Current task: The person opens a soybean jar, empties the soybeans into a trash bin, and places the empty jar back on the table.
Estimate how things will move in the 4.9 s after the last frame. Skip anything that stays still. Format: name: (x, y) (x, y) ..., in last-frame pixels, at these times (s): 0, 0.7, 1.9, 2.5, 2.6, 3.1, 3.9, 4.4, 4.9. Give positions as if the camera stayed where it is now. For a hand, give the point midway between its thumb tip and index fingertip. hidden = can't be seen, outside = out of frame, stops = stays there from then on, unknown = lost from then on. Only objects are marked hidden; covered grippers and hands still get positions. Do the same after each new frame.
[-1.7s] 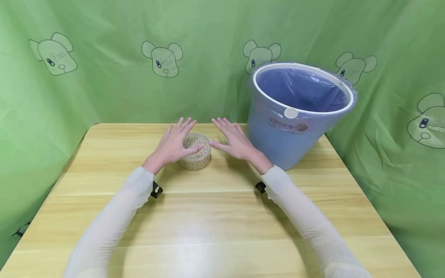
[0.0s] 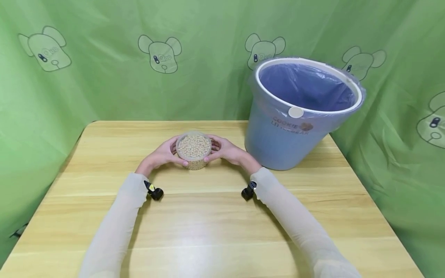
clear plastic soybean jar: (195, 154) (200, 140) (204, 120) (206, 122) (208, 123) (209, 123) (206, 118) stops
round translucent jar lid: (194, 145) (199, 130) (204, 110) (207, 115) (208, 116) (209, 117) (207, 113) stops
left hand: (198, 149) (204, 134) (212, 115) (216, 120) stops
right hand: (216, 147) (222, 133) (226, 111) (219, 114) (220, 115) (219, 119) (217, 113) stops

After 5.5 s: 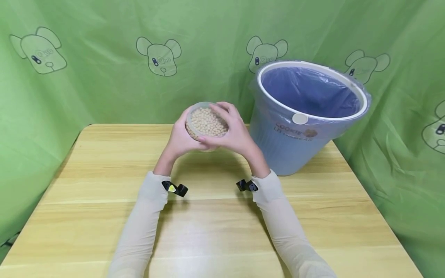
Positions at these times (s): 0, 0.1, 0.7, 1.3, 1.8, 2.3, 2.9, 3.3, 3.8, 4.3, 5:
clear plastic soybean jar: (206, 128) (206, 129) (205, 136) (187, 124) (172, 114) stops
round translucent jar lid: (207, 121) (207, 122) (209, 127) (216, 112) (218, 113) (222, 136) (221, 156) (222, 162) (222, 163) (222, 162) (226, 163)
left hand: (216, 125) (215, 126) (217, 131) (201, 121) (182, 112) (182, 111) (183, 111) stops
right hand: (217, 122) (216, 123) (219, 128) (224, 116) (226, 117) (230, 139) (230, 155) (231, 160) (232, 163) (231, 161) (246, 113)

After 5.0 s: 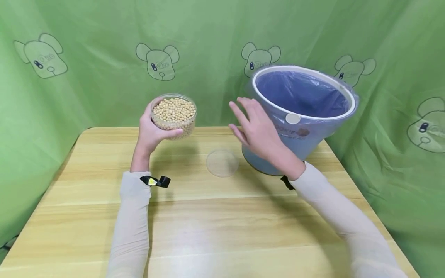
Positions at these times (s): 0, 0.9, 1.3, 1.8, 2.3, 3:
clear plastic soybean jar: (174, 116) (177, 117) (182, 118) (201, 110) (209, 81) (223, 63)
blue lined trash bin: (295, 118) (295, 118) (286, 115) stops
left hand: (184, 114) (187, 116) (192, 116) (209, 108) (221, 76) (235, 57)
right hand: (242, 114) (280, 102) stops

